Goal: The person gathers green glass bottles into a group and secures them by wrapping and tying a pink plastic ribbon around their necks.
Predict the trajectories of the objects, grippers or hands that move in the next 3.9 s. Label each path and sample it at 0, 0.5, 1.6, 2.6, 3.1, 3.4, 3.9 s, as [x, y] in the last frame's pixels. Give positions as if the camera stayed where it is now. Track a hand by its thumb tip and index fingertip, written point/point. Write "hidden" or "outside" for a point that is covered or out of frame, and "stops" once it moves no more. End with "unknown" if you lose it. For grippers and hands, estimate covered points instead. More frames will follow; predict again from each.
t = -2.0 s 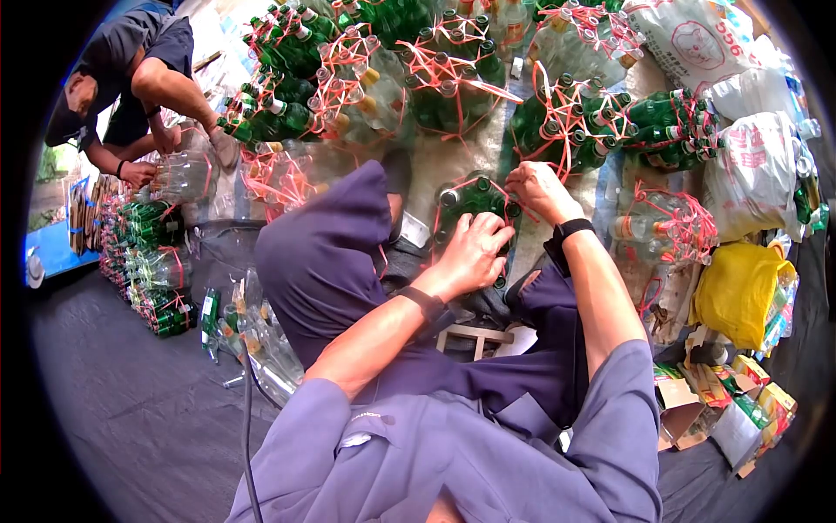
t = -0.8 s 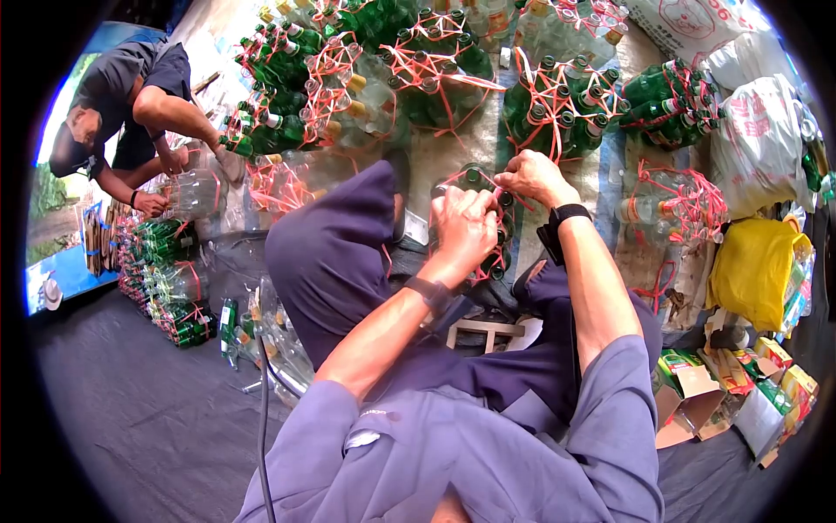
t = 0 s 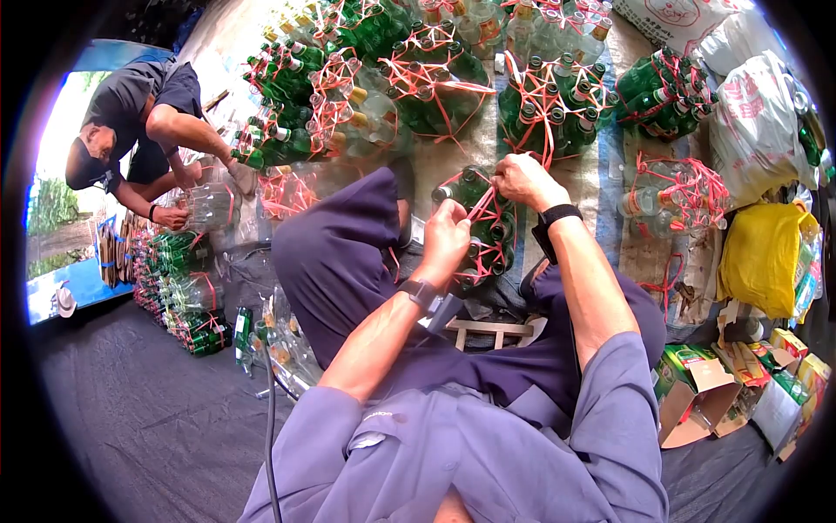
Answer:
pink plastic ribbon: [483, 203] [484, 200] [492, 180] [487, 185] [482, 198] [480, 197] [490, 200]
left hand: [465, 218]/[462, 215] [456, 213]/[456, 209] [472, 211]/[494, 181] [465, 230]/[480, 194] [449, 256]/[425, 232] [448, 258]/[436, 246] [444, 251]/[439, 243]
right hand: [497, 174]/[503, 176] [506, 168]/[509, 171] [494, 161]/[499, 161] [496, 162]/[497, 160] [494, 172]/[497, 173] [495, 177]/[498, 178] [507, 188]/[511, 190]

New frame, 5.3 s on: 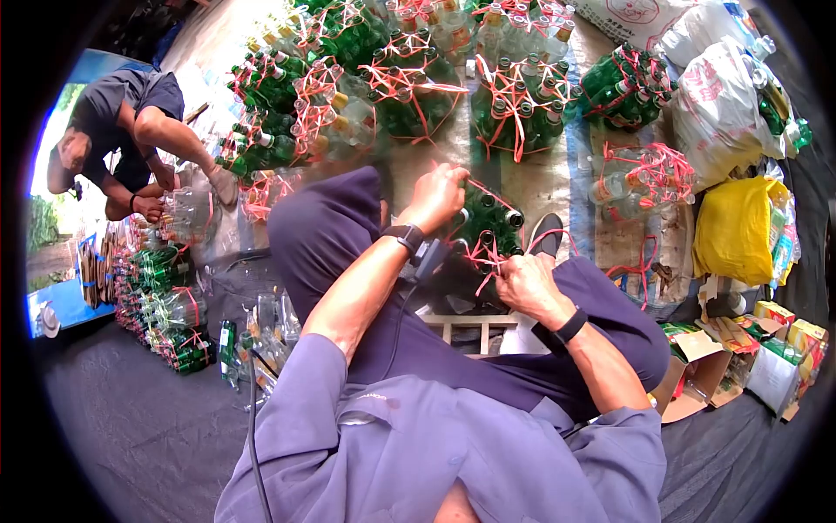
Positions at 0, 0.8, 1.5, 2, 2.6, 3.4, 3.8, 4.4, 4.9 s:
pink plastic ribbon: [491, 258] [507, 263] [512, 250] [506, 249] [507, 253] [517, 262] [519, 251] [515, 243] [518, 234]
left hand: [460, 187]/[464, 173] [472, 223]/[469, 192] [503, 261]/[490, 224] [501, 261]/[490, 227] [498, 258]/[488, 226] [499, 256]/[494, 224] [498, 257]/[492, 225] [502, 257]/[499, 221] [513, 257]/[514, 243]
right hand: [502, 272]/[510, 280] [531, 264]/[536, 265] [526, 233]/[533, 237] [517, 229]/[523, 233] [518, 229]/[521, 232] [546, 268]/[548, 270] [535, 239]/[541, 248] [523, 227]/[531, 229] [517, 229]/[523, 230]

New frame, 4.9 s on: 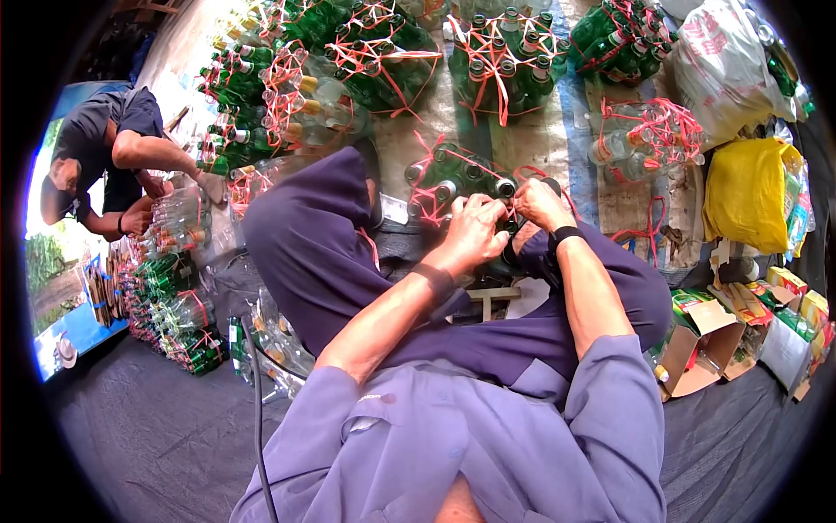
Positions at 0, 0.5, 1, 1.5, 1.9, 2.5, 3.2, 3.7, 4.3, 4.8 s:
bundle of green glass bottles: [460, 191] [461, 189] [464, 193] [467, 199] [467, 199] [467, 199] [461, 194] [460, 193] [452, 200] [438, 204]
pink plastic ribbon: [509, 205] [509, 205] [502, 215] [491, 214] [491, 207] [500, 206] [516, 200] [519, 198] [507, 211] [491, 214]
left hand: [504, 232]/[505, 217] [497, 224]/[503, 215] [490, 220]/[492, 214] [467, 212]/[466, 207] [462, 197]/[463, 198] [471, 210]/[476, 201] [496, 233]/[517, 215] [495, 229]/[514, 214] [482, 247]/[500, 230] [466, 261]/[480, 248]
right hand: [510, 199]/[517, 199] [517, 195]/[520, 195] [514, 196]/[518, 198] [519, 202]/[520, 204] [520, 205]/[520, 204] [528, 187]/[529, 187] [525, 183]/[531, 187] [530, 174]/[537, 177] [514, 211]/[525, 212] [498, 228]/[506, 222]

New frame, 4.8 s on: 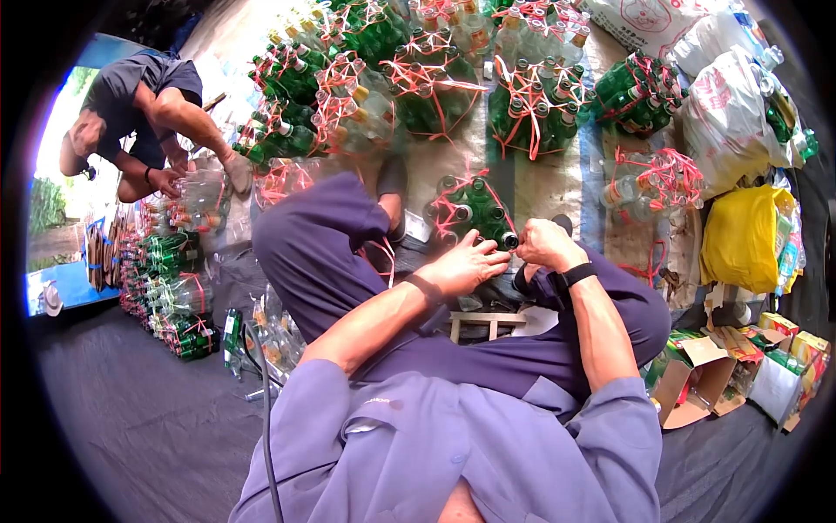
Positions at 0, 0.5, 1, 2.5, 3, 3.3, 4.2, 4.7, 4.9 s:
pink plastic ribbon: [516, 234] [508, 224] [507, 219] [507, 225] [506, 225] [499, 234] [491, 235] [506, 230] [511, 223]
left hand: [489, 274]/[503, 263] [488, 276]/[504, 263] [487, 279]/[505, 262] [500, 251]/[497, 245] [498, 244]/[499, 237] [487, 248]/[487, 242] [466, 234]/[469, 232] [491, 247]/[498, 230] [503, 256]/[519, 235]
right hand: [522, 246]/[528, 243] [516, 229]/[519, 227] [513, 214]/[518, 214] [510, 222]/[515, 221] [512, 227]/[516, 221] [512, 225]/[512, 221] [521, 228]/[517, 228] [522, 212]/[525, 214] [522, 214]/[524, 215]

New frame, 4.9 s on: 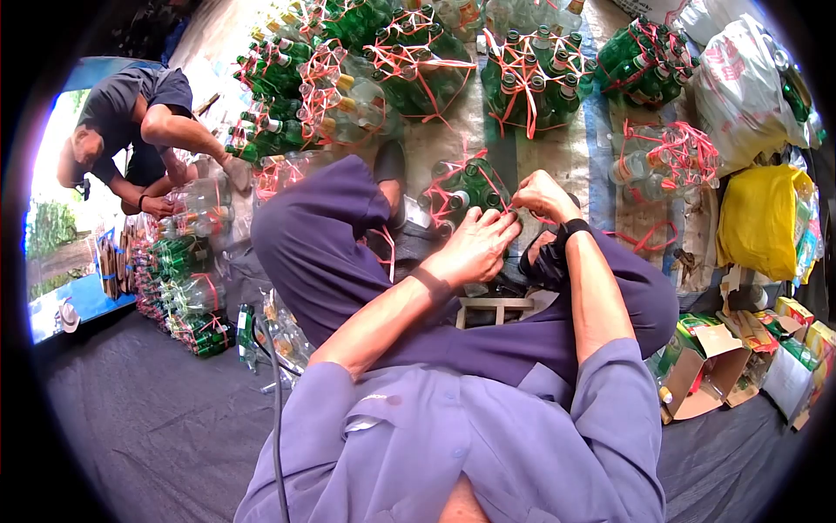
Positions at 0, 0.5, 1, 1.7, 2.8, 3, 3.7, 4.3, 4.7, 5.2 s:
pink plastic ribbon: [509, 208] [508, 203] [506, 198] [469, 192] [491, 187] [487, 185] [490, 184] [479, 195] [471, 199] [475, 193]
left hand: [499, 246]/[516, 223] [506, 259]/[513, 216] [503, 253]/[509, 217] [505, 252]/[509, 220] [492, 230]/[488, 212] [487, 215]/[480, 207] [490, 206]/[484, 196] [466, 216]/[461, 208] [445, 205]/[443, 203] [446, 191]/[447, 191]
right hand: [521, 198]/[523, 199] [514, 196]/[520, 191] [515, 186]/[520, 183] [472, 189]/[474, 190] [489, 181]/[498, 184] [485, 179]/[499, 180] [483, 182]/[500, 180] [494, 185]/[494, 180] [495, 185]/[494, 181] [495, 179]/[502, 182]

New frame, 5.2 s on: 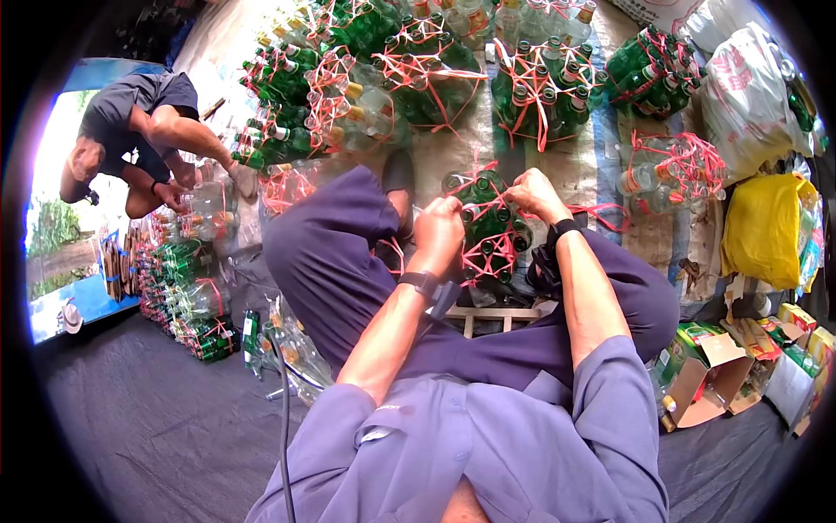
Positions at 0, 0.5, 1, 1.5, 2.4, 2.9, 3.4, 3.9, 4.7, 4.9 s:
bundle of green glass bottles: [485, 225] [483, 225] [480, 224] [481, 223] [471, 225] [475, 223] [478, 223] [480, 218] [479, 196] [484, 199]
pink plastic ribbon: [486, 207] [509, 198] [509, 189] [514, 190] [495, 206] [495, 206] [501, 203] [508, 206] [511, 210] [521, 215]
left hand: [457, 205]/[457, 204] [488, 233]/[504, 199] [487, 230]/[505, 200] [483, 225]/[500, 201] [450, 241]/[434, 232] [467, 255]/[450, 246] [486, 265]/[471, 251] [476, 261]/[464, 260] [433, 192]/[419, 182] [439, 195]/[417, 180]
right hand: [505, 193]/[512, 195] [510, 183]/[517, 188] [512, 176]/[516, 180] [523, 171]/[526, 177] [512, 181]/[516, 182] [509, 182]/[513, 182] [514, 180]/[517, 180] [525, 188]/[525, 189] [529, 204]/[529, 206] [544, 210]/[543, 214]

